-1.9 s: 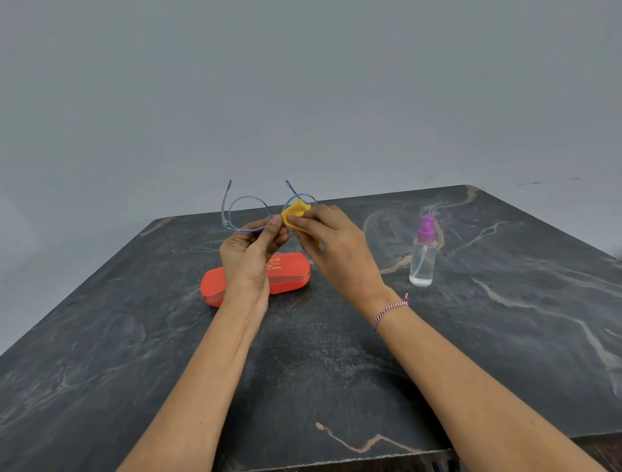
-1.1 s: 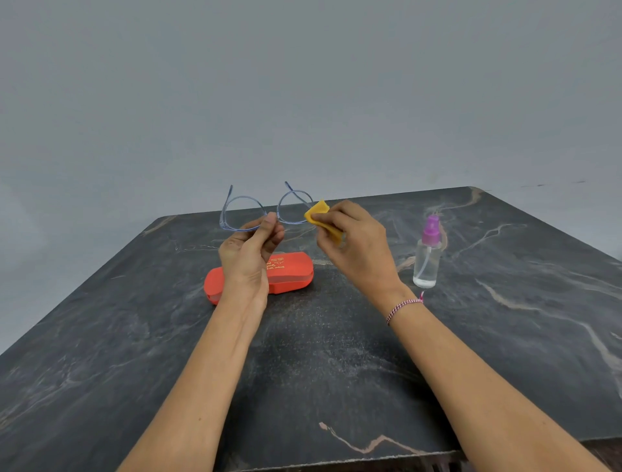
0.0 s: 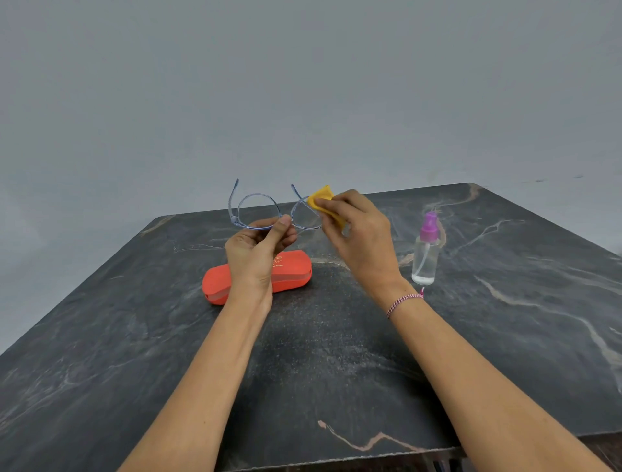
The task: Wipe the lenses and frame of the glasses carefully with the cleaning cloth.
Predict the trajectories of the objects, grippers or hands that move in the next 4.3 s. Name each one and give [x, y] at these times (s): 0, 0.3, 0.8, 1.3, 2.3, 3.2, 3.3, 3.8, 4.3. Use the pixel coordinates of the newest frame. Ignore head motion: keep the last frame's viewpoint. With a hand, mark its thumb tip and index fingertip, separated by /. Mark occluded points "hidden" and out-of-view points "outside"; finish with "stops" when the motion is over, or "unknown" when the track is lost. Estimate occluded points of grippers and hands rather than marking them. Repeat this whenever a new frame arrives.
blue-framed glasses: [285, 214] [282, 213] [280, 212] [270, 208] [275, 213] [277, 224] [280, 224] [276, 226] [281, 223]
yellow cleaning cloth: [323, 201] [305, 209] [305, 209] [316, 207] [322, 228] [318, 220] [319, 218] [316, 226] [320, 220]
left hand: [287, 219]/[287, 219] [285, 218]/[284, 219] [283, 217]/[283, 218] [269, 211]/[271, 214] [273, 218]/[277, 215] [273, 225]/[278, 218] [277, 224]/[281, 215] [276, 222]/[275, 218] [280, 219]/[278, 215]
right hand: [324, 211]/[320, 197] [310, 224]/[303, 209] [311, 223]/[302, 210] [320, 220]/[313, 210] [326, 226]/[323, 230] [320, 220]/[318, 216] [321, 220]/[320, 215] [310, 232]/[316, 223] [313, 225]/[317, 222]

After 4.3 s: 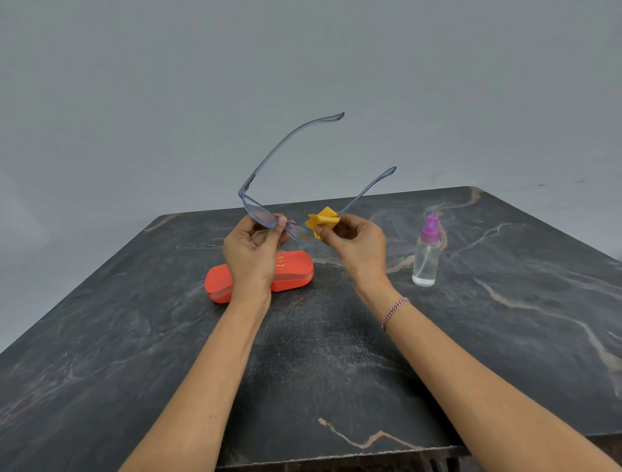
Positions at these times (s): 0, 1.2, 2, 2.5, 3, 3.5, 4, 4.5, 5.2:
blue-framed glasses: [285, 223] [262, 222] [275, 220] [289, 222] [288, 223] [266, 224] [267, 224] [282, 225] [297, 227]
yellow cleaning cloth: [323, 221] [353, 184] [319, 215] [328, 213] [328, 214] [358, 184] [363, 183] [328, 216] [342, 217]
left hand: [283, 219]/[281, 215] [261, 216]/[257, 215] [275, 217]/[272, 216] [289, 219]/[284, 219] [284, 217]/[281, 217] [262, 219]/[261, 219] [266, 219]/[264, 220] [282, 223]/[283, 217] [277, 222]/[274, 209]
right hand: [315, 225]/[320, 222] [352, 189]/[358, 171] [312, 222]/[318, 216] [322, 218]/[325, 216] [318, 218]/[320, 216] [352, 187]/[359, 175] [352, 189]/[359, 178] [323, 220]/[324, 215] [338, 220]/[339, 216]

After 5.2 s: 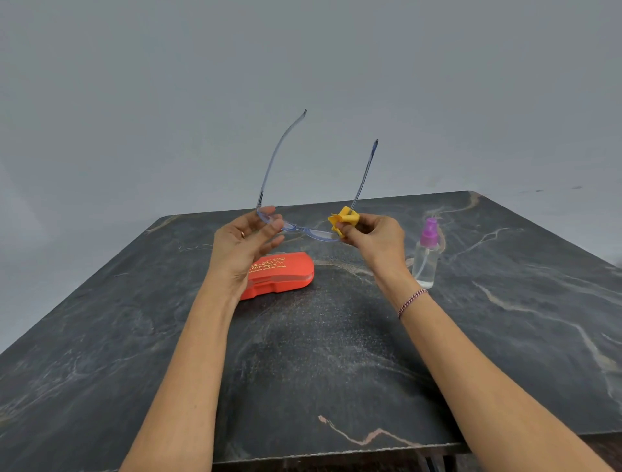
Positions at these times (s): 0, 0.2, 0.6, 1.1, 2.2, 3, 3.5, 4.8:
blue-framed glasses: [298, 229] [294, 225] [314, 227] [329, 220] [324, 228] [317, 223] stops
yellow cleaning cloth: [343, 220] [340, 219] [330, 207] [310, 214] [355, 180] [392, 163] [329, 198] [361, 185]
left hand: [279, 224]/[276, 211] [275, 220]/[270, 209] [313, 235]/[294, 214] [323, 240]/[313, 222] [334, 240]/[310, 216] [322, 237]/[303, 210] stops
right hand: [339, 223]/[340, 218] [335, 224]/[336, 220] [324, 216]/[322, 208] [305, 219]/[305, 216] [346, 185]/[349, 175] [385, 168]/[383, 163] [320, 207]/[321, 198] [355, 185]/[352, 179]

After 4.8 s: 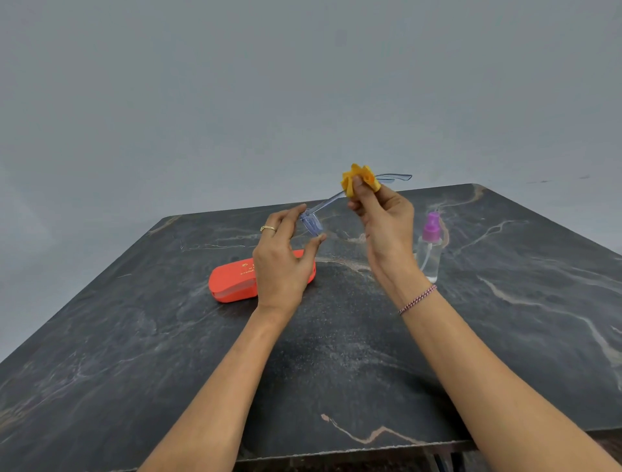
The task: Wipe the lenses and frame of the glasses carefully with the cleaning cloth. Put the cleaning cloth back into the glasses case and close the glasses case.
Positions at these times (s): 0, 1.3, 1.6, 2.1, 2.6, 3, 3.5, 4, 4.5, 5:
blue-framed glasses: [314, 221] [294, 219] [288, 219] [283, 226] [286, 235] [309, 241] [341, 260] [348, 272] [362, 278] [372, 281]
yellow cleaning cloth: [360, 180] [342, 201] [300, 297] [287, 320] stops
left hand: [323, 232]/[304, 204] [293, 224]/[271, 211] [285, 222]/[263, 212] [277, 226]/[259, 220] [268, 232]/[258, 232] [279, 238]/[276, 241] [283, 256]/[270, 234] [292, 260]/[294, 242] [307, 275]/[305, 264] [318, 277]/[314, 270]
right hand: [354, 181]/[351, 174] [336, 214]/[332, 198] [302, 304]/[307, 283] [290, 317]/[291, 310] [343, 283]/[324, 284] [367, 220]/[366, 215] [392, 235]/[395, 229] [397, 242]/[400, 237] [409, 251]/[406, 246] [422, 270]/[415, 265]

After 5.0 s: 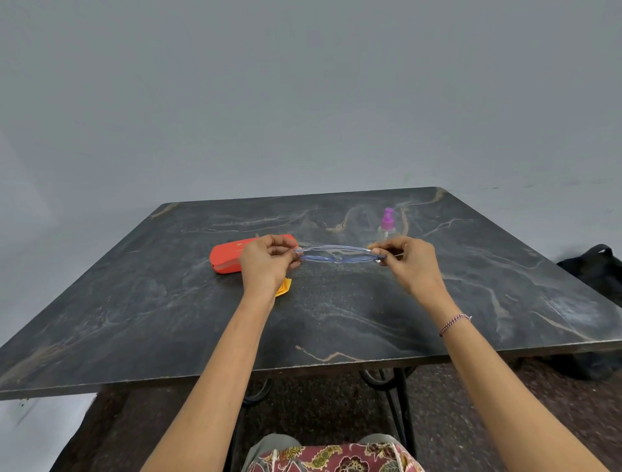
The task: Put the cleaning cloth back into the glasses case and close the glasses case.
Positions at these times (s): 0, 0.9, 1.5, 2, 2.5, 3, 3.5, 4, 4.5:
blue-framed glasses: [337, 255] [362, 278] stops
orange-red glasses case: [253, 254] [253, 254] [253, 254] [255, 252] [244, 253] [244, 259] [241, 251] [242, 250] [240, 243]
left hand: [298, 252]/[295, 246] [328, 275]/[324, 274] [310, 256]/[309, 256] [250, 249]/[237, 230] [244, 262]/[231, 241] [233, 276]/[204, 236] [235, 275]/[205, 236] [233, 271]/[206, 235] [224, 253]/[215, 249]
right hand: [376, 250]/[371, 246] [395, 274]/[396, 274] [413, 240]/[408, 239] [265, 244]/[267, 226] [260, 259]/[257, 232] [261, 235]/[265, 235] [262, 216]/[266, 225] [274, 226]/[272, 215] [281, 238]/[270, 231]

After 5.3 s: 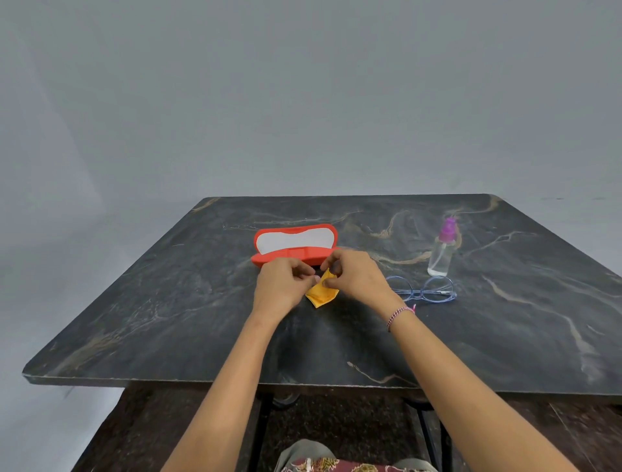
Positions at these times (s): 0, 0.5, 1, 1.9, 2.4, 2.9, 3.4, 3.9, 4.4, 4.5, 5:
yellow cleaning cloth: [322, 290] [320, 265] [305, 245] [307, 237] [296, 238] [296, 262] [297, 270] [302, 273] [305, 275] [306, 275] [333, 274]
orange-red glasses case: [294, 246] [294, 246] [294, 246] [294, 246] [294, 246] [295, 262] [295, 266] [300, 268] [303, 270] [304, 270] [310, 269]
left hand: [318, 274]/[313, 269] [321, 260]/[322, 259] [303, 244]/[301, 247] [279, 227]/[280, 228] [264, 242]/[263, 240] [261, 271]/[260, 269] [266, 272]/[266, 275] [276, 277]/[264, 265] [272, 276]/[266, 273] [271, 274]/[264, 273] [318, 257]/[312, 256]
right hand: [324, 281]/[322, 269] [320, 254]/[325, 234] [303, 259]/[308, 244] [329, 216]/[330, 215] [327, 238]/[333, 226] [331, 267]/[323, 261] [339, 264]/[329, 267] [347, 266]/[339, 262] [346, 270]/[342, 267] [349, 272]/[345, 269] [391, 256]/[391, 253]

